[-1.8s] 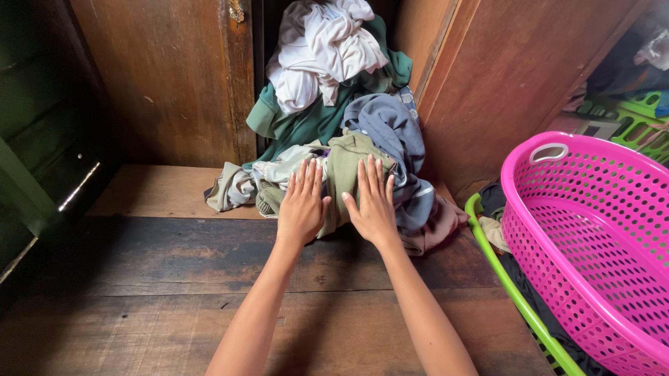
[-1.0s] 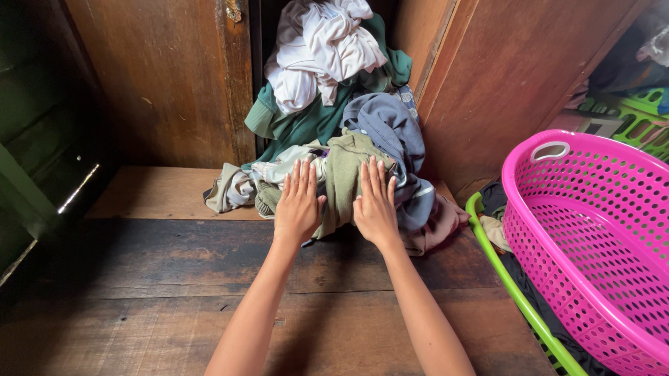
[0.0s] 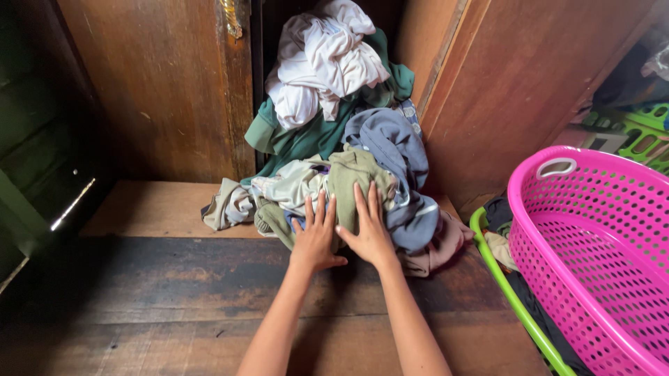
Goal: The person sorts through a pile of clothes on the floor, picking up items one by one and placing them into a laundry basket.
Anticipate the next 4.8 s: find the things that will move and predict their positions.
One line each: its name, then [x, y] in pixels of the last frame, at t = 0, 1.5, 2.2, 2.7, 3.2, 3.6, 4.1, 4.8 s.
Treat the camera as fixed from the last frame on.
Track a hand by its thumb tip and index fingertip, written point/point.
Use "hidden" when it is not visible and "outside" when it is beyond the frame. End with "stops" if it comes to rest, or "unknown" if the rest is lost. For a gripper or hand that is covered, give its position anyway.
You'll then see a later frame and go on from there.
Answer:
olive green garment: [350, 188] [387, 215] [355, 220] [409, 202] [377, 197] [350, 190] [380, 201] [368, 184]
left hand: [345, 263]/[331, 197] [363, 251]/[353, 179] [329, 206]/[319, 165] [378, 268]/[342, 164] [332, 218]/[323, 160] [338, 209]/[332, 193] [364, 229]/[338, 158] [333, 226]/[356, 188]
right hand: [339, 230]/[358, 183] [426, 199]/[420, 180] [364, 259]/[373, 177] [416, 201]/[433, 179] [398, 200]/[427, 170] [341, 220]/[363, 171] [411, 212]/[409, 201] [363, 221]/[378, 168]

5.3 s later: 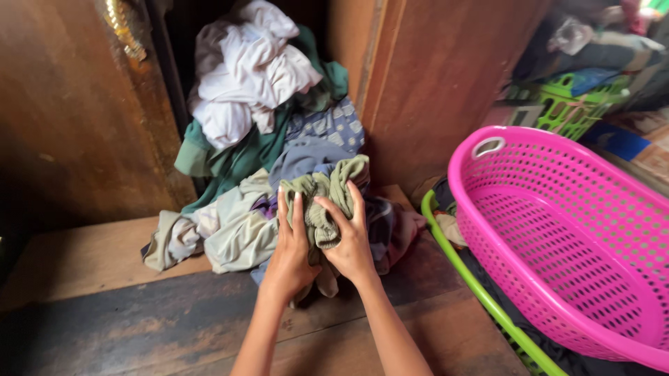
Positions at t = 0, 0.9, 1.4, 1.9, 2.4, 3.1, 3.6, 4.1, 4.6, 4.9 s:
olive green garment: [322, 209] [605, 159] [571, 197] [526, 229] [531, 236] stops
blue-gray garment: [311, 165] [311, 165] [311, 165] [311, 165] [311, 165] [311, 165] [323, 196] [332, 222] [346, 226] [367, 216]
left hand: [316, 266]/[297, 193] [532, 195]/[569, 133] [527, 225]/[542, 171] [486, 266]/[506, 219] [478, 220]/[483, 172] [340, 274]/[323, 203] [346, 271]/[325, 196] [320, 238]/[333, 196] [346, 247]/[330, 188] [340, 233]/[313, 180]
right hand: [317, 236]/[318, 199] [564, 186]/[596, 145] [542, 220]/[566, 182] [510, 259]/[520, 225] [507, 229]/[522, 185] [328, 248]/[342, 203] [348, 229]/[351, 214] [365, 239]/[360, 203] [363, 229]/[367, 206] [399, 222]/[408, 197]

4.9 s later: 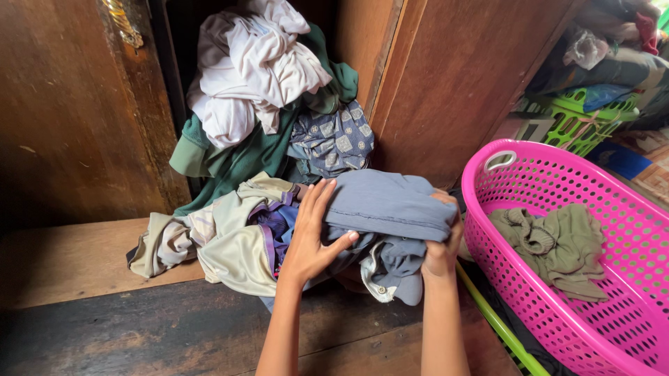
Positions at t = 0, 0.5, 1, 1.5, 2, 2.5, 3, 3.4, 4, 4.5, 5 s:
blue-gray garment: [385, 219] [391, 226] [385, 231] [445, 219] [431, 229] [384, 234] [412, 233] [389, 237] [395, 233] [437, 233] [425, 228]
cream and purple clothes bundle: [246, 235] [246, 235] [246, 235] [246, 235] [246, 235] [246, 235] [246, 235] [246, 235] [246, 235] [260, 248] [260, 219]
left hand: [359, 238]/[332, 180] [322, 216]/[327, 195] [371, 248]/[380, 212] [404, 270]/[391, 219] [381, 236]/[381, 225] [366, 223]/[362, 208] [387, 252]/[391, 201] [353, 250]/[387, 207] [340, 235]/[351, 194] [296, 226]/[303, 223] [401, 278]/[391, 204]
right hand: [421, 227]/[431, 202] [439, 236]/[443, 203] [378, 240]/[395, 197] [469, 220]/[488, 210] [456, 209]/[476, 197] [392, 226]/[406, 195] [429, 222]/[452, 195] [374, 240]/[412, 192] [413, 214]/[438, 199] [470, 214]/[499, 214] [445, 208]/[471, 201]

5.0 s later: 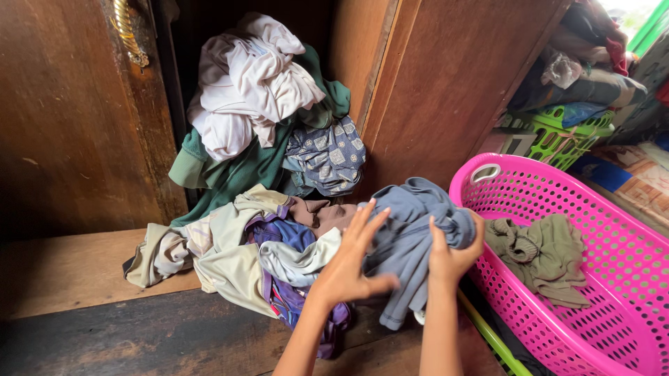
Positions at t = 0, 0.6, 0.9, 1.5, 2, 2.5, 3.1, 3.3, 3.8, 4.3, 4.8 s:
blue-gray garment: [415, 238] [373, 241] [380, 249] [581, 210] [639, 263] [562, 301] [582, 308] stops
mauve brown garment: [326, 216] [326, 216] [326, 216] [326, 216] [326, 216] [326, 216] [326, 216] [326, 216] [326, 216] [349, 235] [360, 247]
left hand: [392, 286]/[382, 216] [367, 253]/[366, 212] [358, 258]/[369, 219] [533, 204]/[559, 177] [601, 250]/[621, 224] [516, 319]/[574, 284] [539, 289]/[561, 232] [481, 256]/[491, 197] [340, 281]/[335, 217] [343, 300]/[340, 240] [353, 273]/[360, 231]
right hand: [433, 219]/[457, 212] [364, 266]/[375, 209] [370, 249]/[378, 219] [547, 215]/[582, 187] [611, 263]/[644, 230] [543, 321]/[581, 290] [563, 286]/[603, 245] [521, 240]/[562, 199] [351, 263]/[372, 210] [347, 272]/[360, 252] [378, 252]/[381, 252]

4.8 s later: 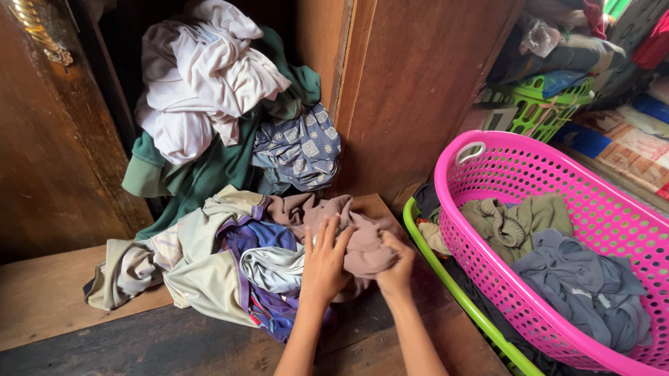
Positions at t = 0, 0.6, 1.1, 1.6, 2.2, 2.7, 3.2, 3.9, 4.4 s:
mauve brown garment: [353, 240] [345, 238] [360, 242] [362, 248] [391, 253] [367, 234] [391, 224] [561, 146] [516, 196]
left hand: [348, 272]/[352, 228] [323, 279]/[326, 248] [362, 289]/[352, 209] [357, 263]/[371, 242] [356, 264]/[351, 220] [355, 248]/[350, 208] [372, 240]/[365, 217] [513, 165]/[516, 139] [489, 224]/[500, 190]
right hand: [372, 247]/[376, 247] [345, 291]/[352, 250] [376, 261]/[391, 254] [366, 286]/[379, 221] [414, 258]/[424, 233] [362, 270]/[392, 215] [392, 247]/[420, 222] [535, 166]/[593, 141] [495, 223]/[517, 189]

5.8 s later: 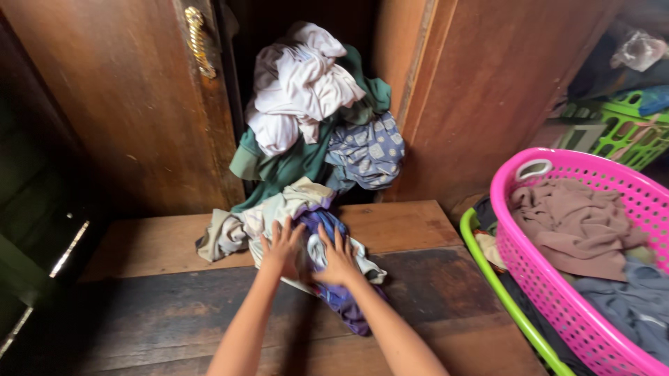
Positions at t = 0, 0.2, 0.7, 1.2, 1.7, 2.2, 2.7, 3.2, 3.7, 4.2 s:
cream and purple clothes bundle: [305, 238] [308, 242] [314, 247] [354, 228] [359, 221] [356, 226] [390, 214] [360, 239] [419, 196] [665, 141]
left hand: [294, 272]/[301, 225] [296, 265]/[305, 219] [308, 251]/[312, 226] [358, 280]/[329, 199] [333, 242]/[340, 226] [337, 243]/[337, 208] [326, 259]/[318, 249] [364, 277]/[348, 218] [416, 233]/[402, 187] [631, 192]/[602, 125]
right hand: [308, 279]/[321, 227] [318, 267]/[321, 245] [327, 256]/[345, 218] [365, 221]/[369, 215] [364, 229]/[383, 190] [353, 243]/[366, 211] [389, 220]/[410, 200] [352, 241]/[371, 207] [407, 214]/[426, 187] [598, 164]/[645, 135]

